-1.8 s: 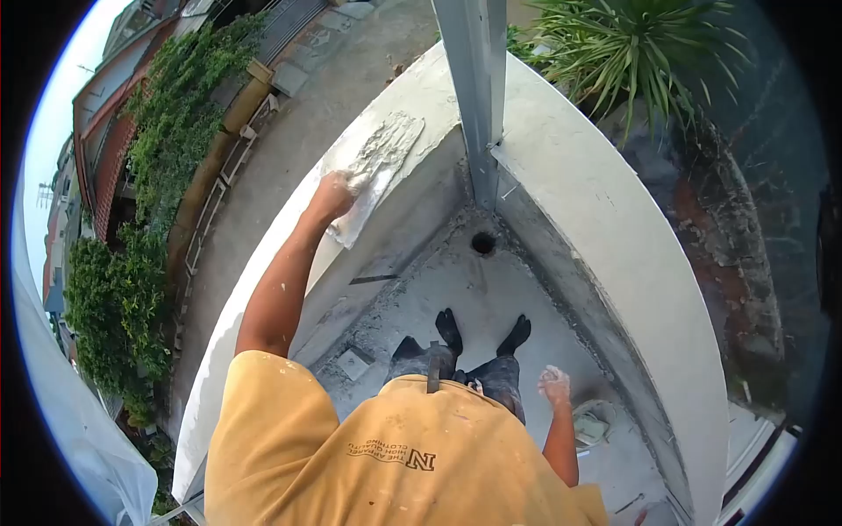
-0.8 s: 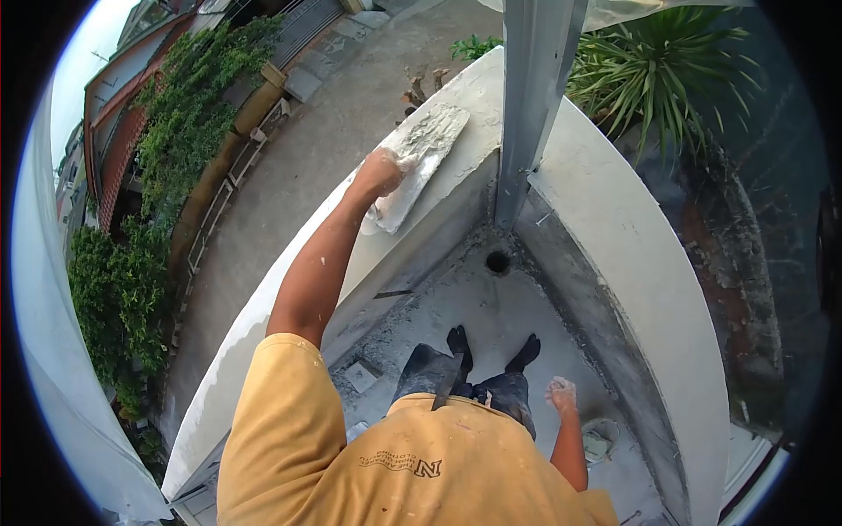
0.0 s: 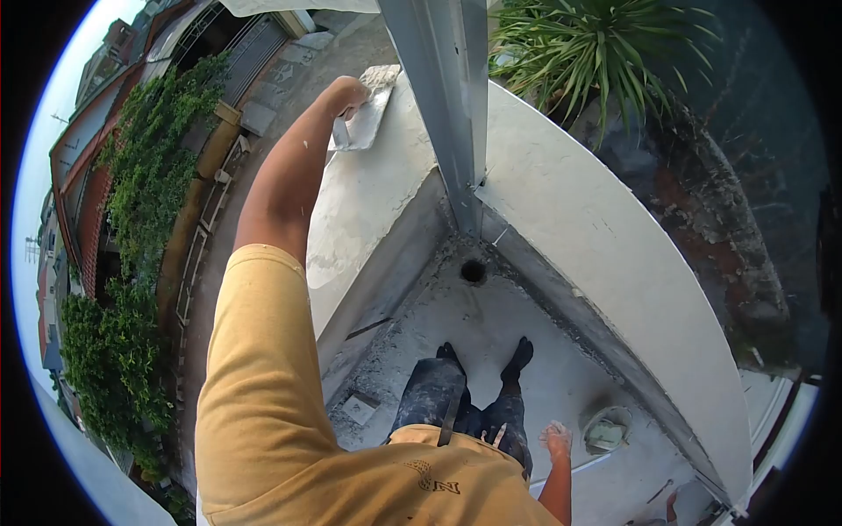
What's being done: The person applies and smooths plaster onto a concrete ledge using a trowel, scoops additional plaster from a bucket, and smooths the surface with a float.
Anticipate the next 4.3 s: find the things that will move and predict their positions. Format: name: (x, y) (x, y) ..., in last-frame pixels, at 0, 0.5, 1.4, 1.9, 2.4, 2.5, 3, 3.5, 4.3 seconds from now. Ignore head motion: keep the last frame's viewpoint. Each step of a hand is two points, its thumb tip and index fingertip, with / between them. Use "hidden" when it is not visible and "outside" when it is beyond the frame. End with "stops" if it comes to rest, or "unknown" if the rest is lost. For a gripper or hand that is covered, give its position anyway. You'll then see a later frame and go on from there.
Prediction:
rectangular steel plastering trowel: (367, 108) (344, 216) (408, 317) (359, 252) (400, 248) (405, 262) (390, 255) (413, 267) (429, 222)
left hand: (336, 120)/(340, 111) (338, 219)/(325, 227) (410, 395)/(408, 378) (294, 304)/(280, 284) unknown
right hand: (549, 427)/(548, 424) (542, 428)/(540, 423) (403, 349)/(405, 343) (364, 281)/(377, 268) (389, 260)/(394, 259) (392, 270)/(397, 270) (386, 265)/(388, 270) (409, 272)/(417, 273) (429, 225)/(440, 222)

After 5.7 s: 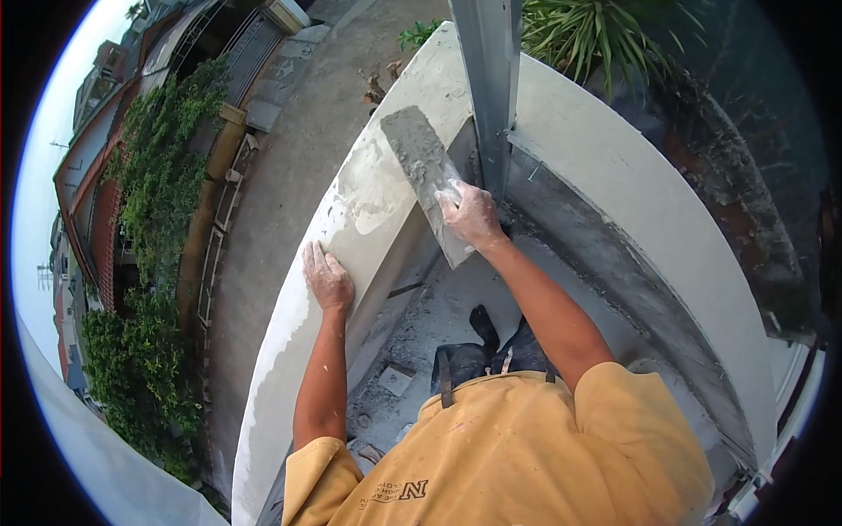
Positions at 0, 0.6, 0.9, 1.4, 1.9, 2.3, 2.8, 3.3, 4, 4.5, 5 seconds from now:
rectangular steel plastering trowel: (429, 184) (430, 169) (403, 248) (399, 204) (378, 251) (585, 229) (554, 101) (485, 56) (544, 95) (647, 171) (618, 192)
left hand: (330, 256)/(316, 243) (332, 256)/(319, 242) (334, 259)/(322, 242) (332, 258)/(321, 242) (310, 265)/(300, 250) (314, 269)/(303, 259) (324, 259)/(303, 258) (323, 259)/(303, 260) (323, 256)/(303, 258) (325, 256)/(305, 257) (330, 258)/(309, 254)
right hand: (440, 194)/(453, 185) (435, 189)/(447, 177) (416, 275)/(427, 258) (402, 204)/(404, 203) (379, 256)/(383, 254) (593, 241)/(606, 228) (542, 94)/(553, 88) (491, 59)/(489, 50) (539, 95)/(539, 87) (650, 174)/(659, 178) (624, 201)/(636, 192)

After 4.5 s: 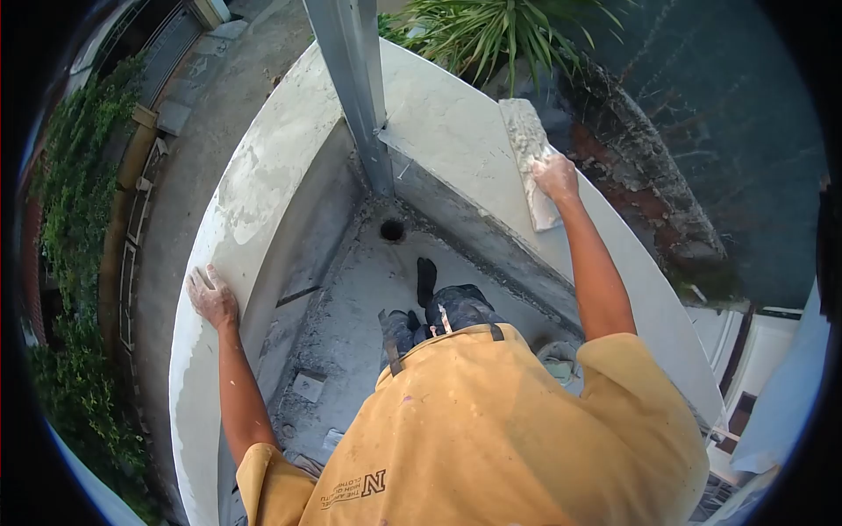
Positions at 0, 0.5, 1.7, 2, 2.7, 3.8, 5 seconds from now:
rectangular steel plastering trowel: (531, 162) (497, 185) (568, 257) (582, 249) (623, 274) (669, 339) (676, 372)
left hand: (209, 269)/(193, 270) (214, 270)/(197, 267) (497, 263)/(494, 255) (514, 307)/(507, 301) (447, 355)/(444, 351) (455, 362)/(445, 356) (528, 393)/(523, 393)
right hand: (533, 164)/(545, 168) (503, 193)/(518, 184) (579, 268)/(587, 255) (589, 258)/(598, 248) (625, 283)/(632, 266) (670, 331)/(672, 327) (679, 370)/(681, 364)

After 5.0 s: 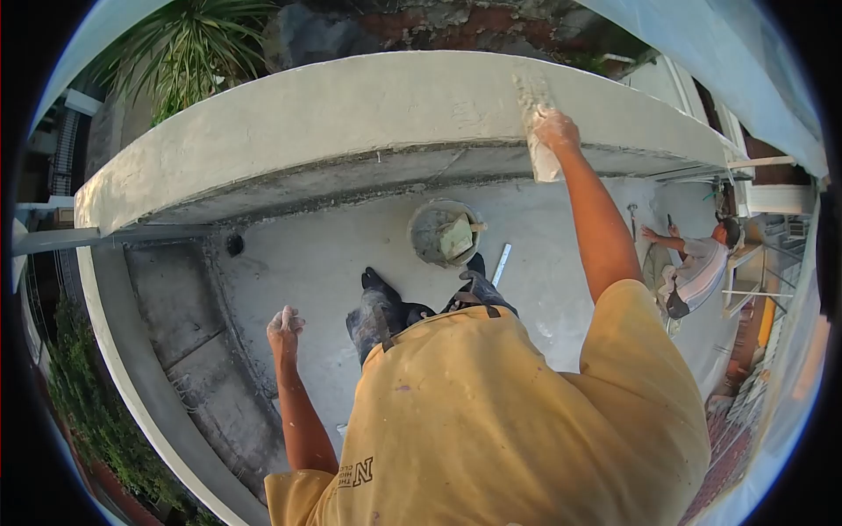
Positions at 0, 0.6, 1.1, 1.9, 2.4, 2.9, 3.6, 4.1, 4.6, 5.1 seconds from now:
rectangular steel plastering trowel: (539, 125) (441, 290) (428, 328) (435, 317) (441, 314) (430, 290) (411, 295) (480, 267) (561, 97) (507, 118)
small wooden-handled scooping trowel: (472, 227) (472, 227) (472, 227) (467, 228) (456, 242) (463, 252) (454, 246) stops
pale green float: (455, 238) (455, 238) (455, 238) (447, 209) stops
left hand: (287, 307)/(296, 309) (450, 297)/(461, 286) (429, 336)/(434, 334) (439, 323)/(444, 324) (439, 319)/(446, 324) (429, 295)/(436, 293) (410, 306)/(417, 301) (468, 283)/(475, 275) (472, 246)/(474, 243) (408, 289)/(411, 289)
right hand: (536, 117)/(540, 109) (470, 306)/(457, 291) (466, 241)/(472, 241) (467, 219)/(469, 205) (470, 255)/(471, 247) (491, 264)/(485, 260) (488, 260)/(484, 248) (513, 291)/(491, 296) (572, 112)/(561, 104) (516, 123)/(516, 112)

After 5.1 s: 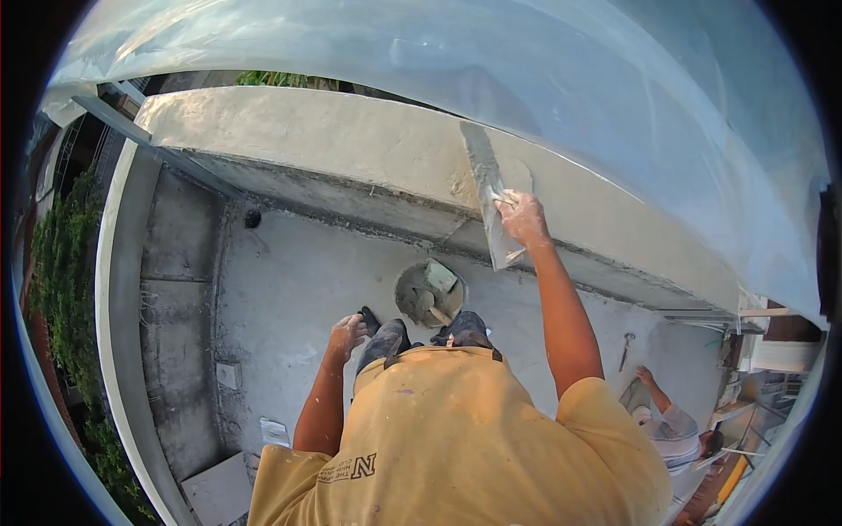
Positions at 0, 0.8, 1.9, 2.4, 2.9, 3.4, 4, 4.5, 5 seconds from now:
rectangular steel plastering trowel: (492, 195) (404, 194) (546, 210) (411, 175) (455, 172) (608, 273) (542, 279) (620, 264) (565, 213)
left hand: (358, 315)/(362, 317) (308, 327)/(311, 328) (347, 358)/(350, 359) (305, 338)/(310, 337) (288, 309)/(291, 308) (353, 353)/(354, 353) (377, 340)/(375, 340) (363, 362)/(364, 362) (370, 375)/(370, 376)
right hand: (497, 201)/(505, 192) (414, 159)/(426, 163) (549, 188)/(549, 197) (415, 173)/(426, 165) (450, 163)/(456, 159) (603, 243)/(607, 246) (541, 282)/(552, 273) (622, 243)/(619, 256) (566, 192)/(569, 206)

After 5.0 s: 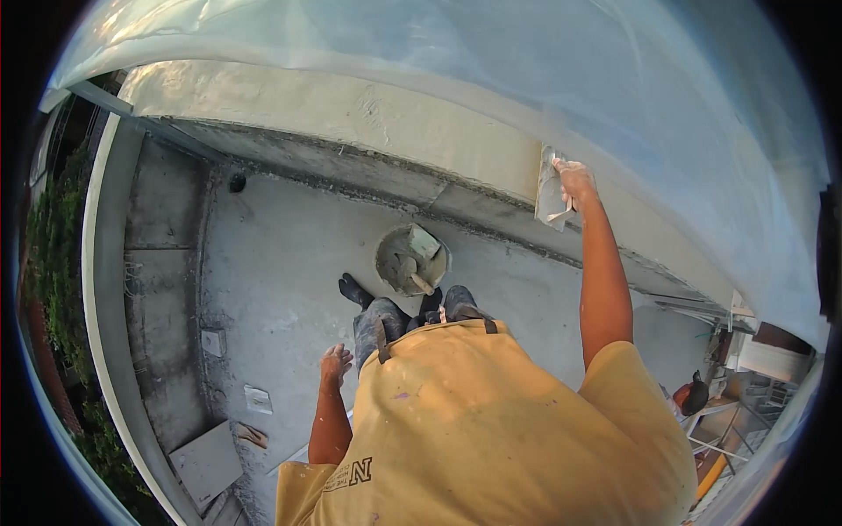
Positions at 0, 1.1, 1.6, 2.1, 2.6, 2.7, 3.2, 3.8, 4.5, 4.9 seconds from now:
rectangular steel plastering trowel: (553, 181) (503, 158) (412, 121) (324, 98) (232, 104) (207, 118) (292, 131) (434, 168) (408, 119) (313, 93)
left hand: (342, 344)/(343, 344) (273, 307)/(278, 309) (263, 324)/(268, 325) (215, 302)/(221, 304) (195, 282)/(202, 283) (203, 274)/(209, 277) (209, 264)/(215, 268) (217, 212)/(223, 214) (197, 240)/(203, 243) (191, 260)/(197, 263)
right hand: (555, 158)/(557, 174) (501, 156)/(502, 173) (408, 115)/(419, 131) (317, 95)/(334, 103) (226, 100)/(245, 98) (204, 113)/(222, 111) (492, 158)/(497, 164) (444, 153)/(451, 163) (409, 109)/(413, 126) (310, 89)/(317, 103)

